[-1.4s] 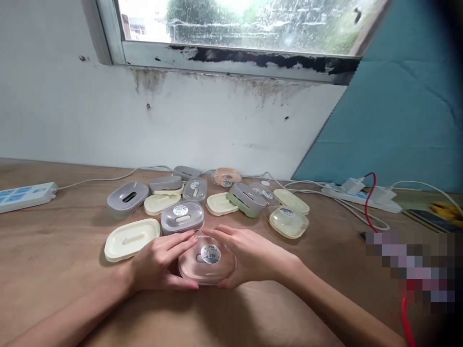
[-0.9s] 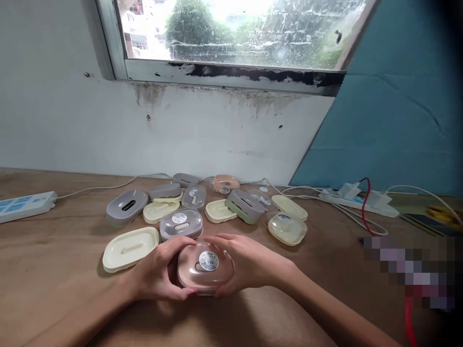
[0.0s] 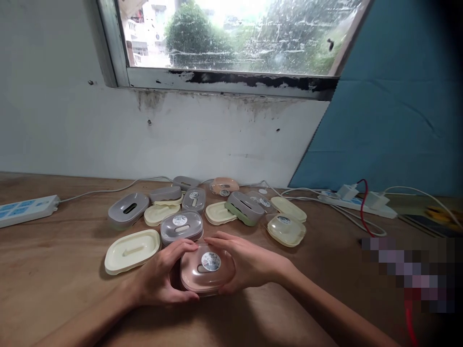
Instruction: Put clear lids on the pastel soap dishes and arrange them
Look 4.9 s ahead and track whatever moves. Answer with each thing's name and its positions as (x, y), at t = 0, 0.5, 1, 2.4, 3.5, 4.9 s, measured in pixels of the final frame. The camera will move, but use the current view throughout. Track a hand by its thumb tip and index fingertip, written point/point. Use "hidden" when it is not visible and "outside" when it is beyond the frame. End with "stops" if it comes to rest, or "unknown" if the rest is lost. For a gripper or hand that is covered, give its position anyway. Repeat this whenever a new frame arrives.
pink soap dish: (208, 269) (207, 266) (204, 254) (197, 246) (196, 244) (196, 239)
clear lid with sticker: (208, 265) (207, 262) (204, 250) (197, 242) (195, 241) (196, 236)
cream soap dish base: (221, 212) (221, 212) (221, 212) (219, 219) (242, 265) (223, 286)
green soap dish: (239, 213) (239, 213) (239, 213) (236, 210) (243, 216) (239, 258)
left hand: (194, 299)/(198, 249) (194, 294)/(203, 259) (194, 273)/(199, 249) (187, 261)/(191, 237) (189, 259)/(193, 238) (199, 294)/(206, 278)
right hand: (227, 298)/(203, 245) (233, 269)/(218, 233) (255, 207)/(254, 196) (228, 229)/(215, 218) (250, 287)/(239, 269) (248, 270)/(252, 268)

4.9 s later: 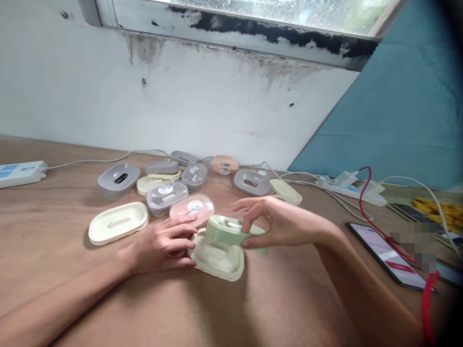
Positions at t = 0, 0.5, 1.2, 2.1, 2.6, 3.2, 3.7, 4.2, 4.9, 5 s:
cream soap dish base: (217, 256) (209, 258) (210, 265) hidden hidden hidden hidden hidden hidden hidden
green soap dish: (235, 232) (215, 245) (213, 255) (213, 259) (213, 258) stops
clear lid with sticker: (281, 208) (281, 208) (281, 208) (281, 208) (281, 208) (281, 208) (281, 208) (280, 205) (217, 249) (216, 251)
left hand: (193, 261)/(200, 248) (193, 258)/(184, 250) (194, 260)/(190, 252) (198, 279)/(206, 260) (197, 279)/(207, 250) (197, 276)/(205, 253) (197, 276)/(207, 254) (197, 275)/(206, 253) (197, 280)/(200, 240) (198, 279)/(201, 240)
right hand: (244, 244)/(247, 242) (226, 275)/(214, 245) (226, 287)/(211, 239) (220, 289)/(207, 242) (221, 291)/(200, 235) (281, 181)/(279, 178) (276, 190)/(272, 189) (270, 214)/(269, 188) (207, 283)/(211, 231) (217, 297)/(208, 231)

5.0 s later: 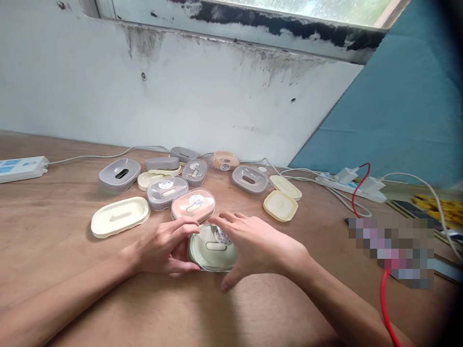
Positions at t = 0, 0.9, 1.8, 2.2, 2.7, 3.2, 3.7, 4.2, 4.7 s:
green soap dish: (214, 249) (211, 248) (211, 249) (209, 249) (244, 232) (229, 203) (228, 199) stops
grey soap dish: (250, 179) (250, 179) (250, 179) (250, 179) (250, 179) (250, 179) (251, 178) (216, 197) (196, 202)
clear lid with sticker: (215, 244) (212, 244) (211, 245) (210, 245) (243, 227) (229, 199) stops
left hand: (197, 270)/(200, 233) (196, 267)/(204, 236) (197, 270)/(206, 238) (197, 269)/(208, 238) (194, 246)/(200, 231) (189, 239)/(196, 231) (186, 231)/(192, 231) (186, 225)/(192, 204) (183, 220)/(195, 205)
right hand: (216, 287)/(207, 225) (215, 274)/(209, 232) (212, 278)/(205, 227) (206, 277)/(204, 232) (225, 237)/(242, 219) (231, 218)/(226, 187) (252, 193)/(253, 186) (229, 212)/(223, 186) (245, 182)/(247, 176)

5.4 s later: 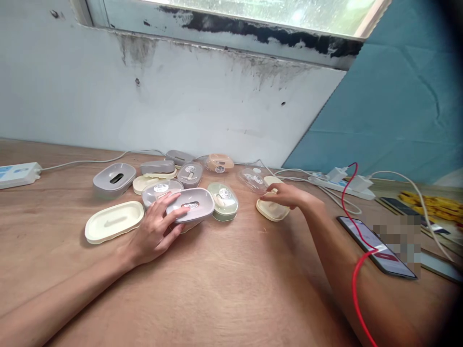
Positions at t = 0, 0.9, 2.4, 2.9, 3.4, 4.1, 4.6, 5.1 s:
grey soap dish: (190, 205) (190, 206) (209, 249) (208, 251) (208, 254) stops
cream soap dish base: (273, 207) (239, 228) hidden hidden hidden hidden hidden hidden
clear lid with sticker: (253, 179) (253, 179) (253, 179) (253, 179) (253, 179) (253, 179) (255, 179) (226, 222)
left hand: (178, 223)/(190, 209) (178, 223)/(189, 213) (193, 274)/(206, 240) (191, 267)/(196, 238) (190, 270)/(193, 245) (193, 273)/(194, 246) (192, 272)/(196, 245) (193, 276)/(185, 245)
right hand: (260, 198)/(267, 192) (249, 221)/(257, 227) (227, 274)/(203, 232) (229, 279)/(204, 236) (223, 282)/(212, 242) (254, 182)/(259, 173) (249, 185)/(258, 179) (238, 247)/(223, 210)

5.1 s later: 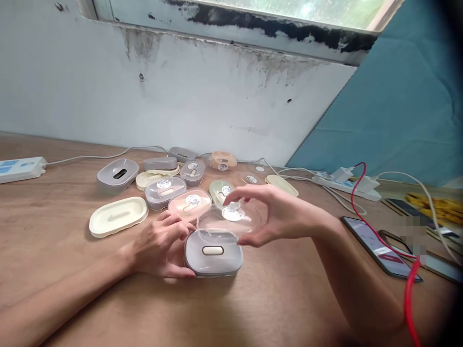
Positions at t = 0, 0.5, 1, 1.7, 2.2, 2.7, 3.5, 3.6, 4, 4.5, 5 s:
grey soap dish: (213, 253) (210, 251) (209, 252) (210, 255) (214, 256) (249, 223) (254, 199) stops
clear lid with sticker: (231, 218) (211, 246) (210, 248) (210, 250) (214, 251) (248, 218) (253, 195) stops
cream soap dish base: (282, 185) (282, 185) (282, 185) (282, 185) (282, 185) (282, 185) (282, 185) (282, 185) (282, 185) (271, 196) (241, 224)
left hand: (196, 271)/(188, 241) (194, 270)/(200, 233) (192, 271)/(201, 233) (195, 274)/(204, 236) (197, 273)/(207, 235) (191, 260)/(196, 223) (191, 265)/(198, 224) (192, 269)/(198, 224) (193, 266)/(198, 226) (191, 250)/(199, 227) (187, 242)/(192, 214)
right hand: (241, 244)/(226, 207) (230, 273)/(200, 226) (215, 276)/(201, 235) (211, 284)/(203, 238) (222, 282)/(204, 229) (259, 247)/(245, 212) (244, 206)/(250, 178) (248, 213)/(248, 179) (263, 186)/(262, 176) unknown

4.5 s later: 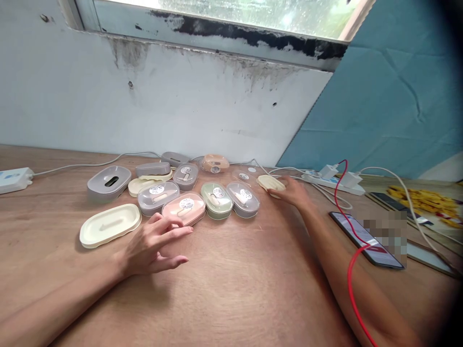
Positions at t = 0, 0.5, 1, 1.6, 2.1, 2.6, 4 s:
cream soap dish base: (257, 198) (223, 225) (200, 248) (199, 247) (202, 245) (203, 246) (208, 246)
left hand: (184, 255)/(192, 231) (180, 247)/(184, 219) (186, 260)/(190, 241) (187, 259)/(187, 246) (189, 254)/(189, 245) (187, 253)/(191, 245) (191, 268)/(192, 245)

